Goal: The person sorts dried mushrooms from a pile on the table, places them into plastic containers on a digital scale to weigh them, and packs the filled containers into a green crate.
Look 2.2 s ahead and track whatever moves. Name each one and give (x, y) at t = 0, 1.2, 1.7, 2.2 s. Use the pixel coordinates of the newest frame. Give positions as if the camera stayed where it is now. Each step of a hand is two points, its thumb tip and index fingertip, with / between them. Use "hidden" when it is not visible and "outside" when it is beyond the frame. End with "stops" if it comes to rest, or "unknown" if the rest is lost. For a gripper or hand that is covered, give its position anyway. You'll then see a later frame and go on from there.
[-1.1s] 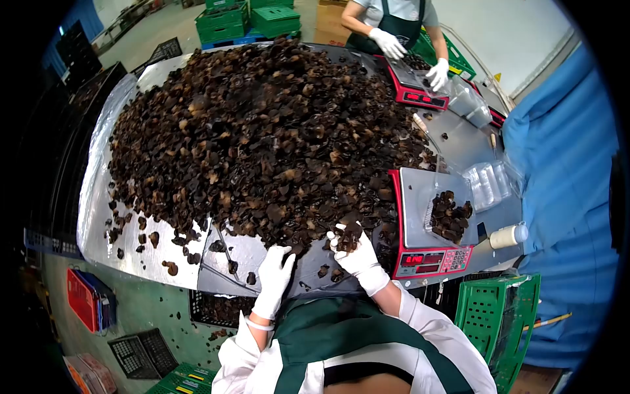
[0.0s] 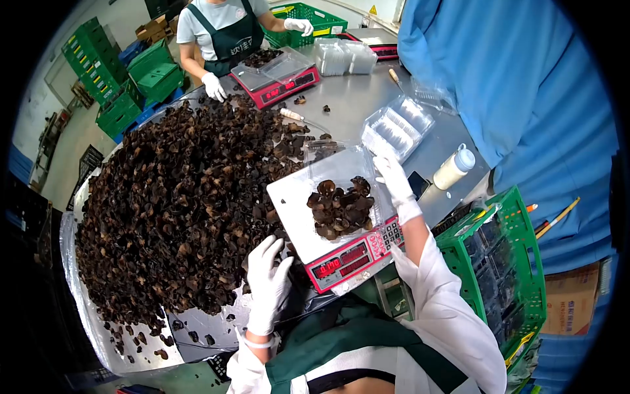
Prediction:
left hand: (288, 260)/(278, 243) (312, 238)/(316, 241) (312, 243)/(307, 237) (314, 244)/(311, 241)
right hand: (375, 160)/(375, 153) (341, 242)/(343, 204) (379, 213)/(380, 209) (374, 212)/(371, 217)

